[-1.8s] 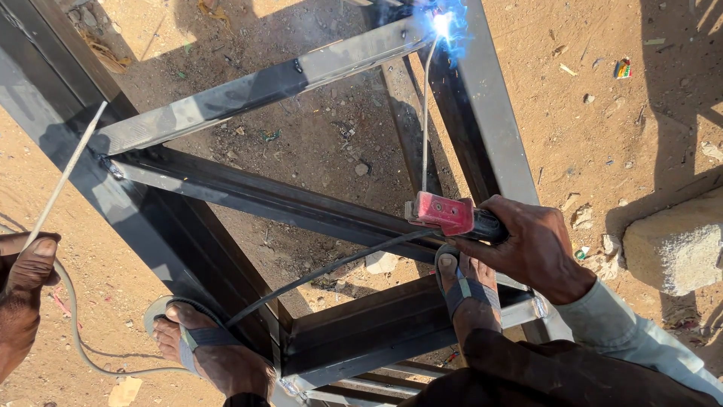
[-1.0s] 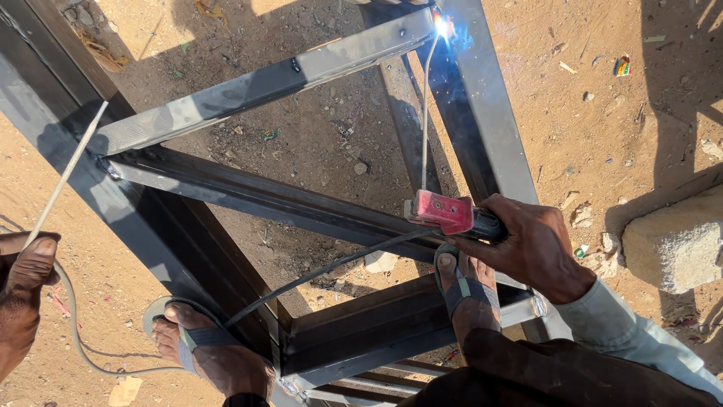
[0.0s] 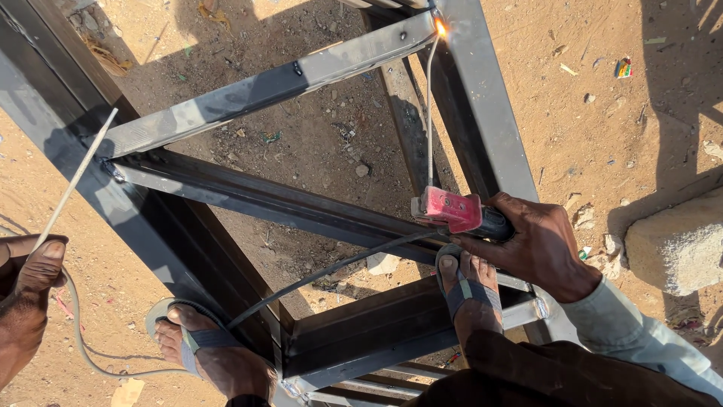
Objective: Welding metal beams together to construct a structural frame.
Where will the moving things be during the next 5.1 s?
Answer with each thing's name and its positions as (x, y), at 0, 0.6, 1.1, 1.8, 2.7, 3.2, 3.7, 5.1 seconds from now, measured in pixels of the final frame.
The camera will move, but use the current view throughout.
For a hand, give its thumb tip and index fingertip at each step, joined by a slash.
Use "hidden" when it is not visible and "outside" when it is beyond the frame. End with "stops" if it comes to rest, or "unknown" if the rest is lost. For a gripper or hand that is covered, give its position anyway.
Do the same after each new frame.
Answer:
red and black welding electrode holder: (461, 214) (461, 214) (461, 214) (460, 213) (435, 177) (440, 165) stops
thin light grey welding rod: (76, 180) (79, 177) (79, 174) (79, 175) (105, 194) (115, 197) (114, 198) (120, 199)
left hand: (52, 251)/(51, 253) (57, 247)/(55, 253) (55, 246)/(56, 250) (54, 247)/(55, 251) (86, 254)/(85, 251) (94, 257)/(92, 253) (96, 256)/(95, 256) (96, 261)/(92, 259)
right hand: (461, 245)/(476, 204) (461, 246)/(476, 204) (461, 247)/(476, 205) (460, 245)/(477, 206) (437, 212)/(462, 169) (438, 201)/(459, 149) stops

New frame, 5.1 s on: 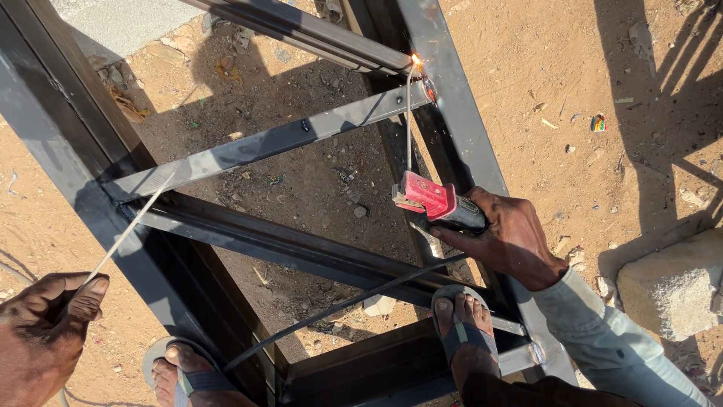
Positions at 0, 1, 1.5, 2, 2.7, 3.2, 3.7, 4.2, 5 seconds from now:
red and black welding electrode holder: (438, 202) (437, 199) (439, 197) (438, 196) (439, 195) (438, 192) stops
left hand: (100, 292)/(95, 290) (105, 294)/(100, 292) (105, 295)/(101, 294) (106, 294)/(103, 295) (107, 300)/(102, 297) (106, 301)/(101, 299) (107, 303)/(103, 298) stops

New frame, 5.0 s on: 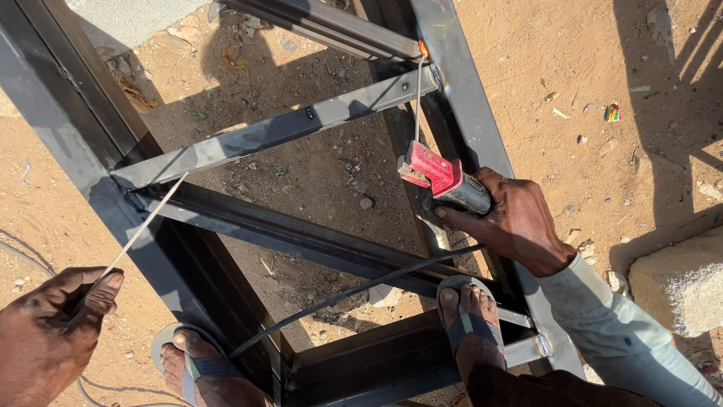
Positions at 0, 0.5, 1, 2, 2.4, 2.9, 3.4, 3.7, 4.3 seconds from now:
red and black welding electrode holder: (444, 179) (442, 176) (442, 173) (442, 172) (442, 171) (440, 168) (407, 161) (404, 151) (401, 173)
thin light grey welding rod: (142, 227) (146, 227) (145, 227) (146, 230) (148, 228) (150, 225) (156, 224) (160, 223) (158, 229)
left hand: (113, 291)/(112, 284) (116, 293)/(113, 284) (114, 292)/(110, 283) (116, 295)/(111, 284) (118, 293)/(113, 283) (123, 291)/(117, 285) (125, 285)/(118, 282) (129, 288)/(127, 277) (125, 293)/(121, 286)
right hand: (444, 220)/(464, 183) (444, 216)/(467, 189) (443, 217)/(466, 187) (443, 214)/(465, 185) (443, 215)/(465, 185) (445, 214)/(467, 186) (426, 208)/(453, 182) (420, 205)/(443, 175) (419, 219)/(432, 176)

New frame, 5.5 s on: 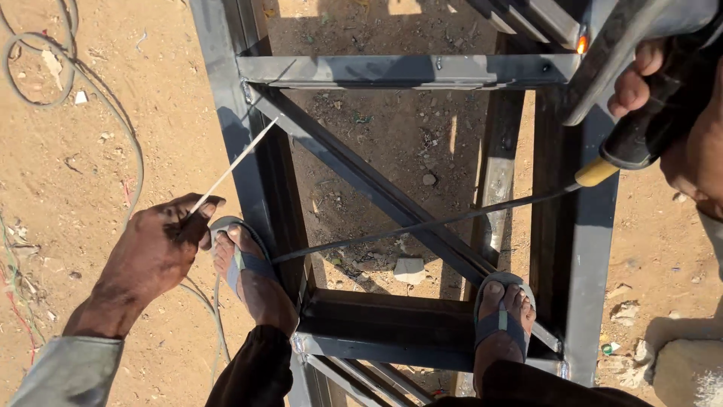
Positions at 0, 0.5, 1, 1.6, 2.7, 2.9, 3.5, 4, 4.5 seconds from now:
red and black welding electrode holder: (667, 74) hidden hidden (378, 147) (360, 139) stops
thin light grey welding rod: (234, 165) (87, 111) (120, 135) (147, 156) (209, 234) stops
left hand: (211, 210)/(215, 207) (121, 155)/(153, 140) unknown

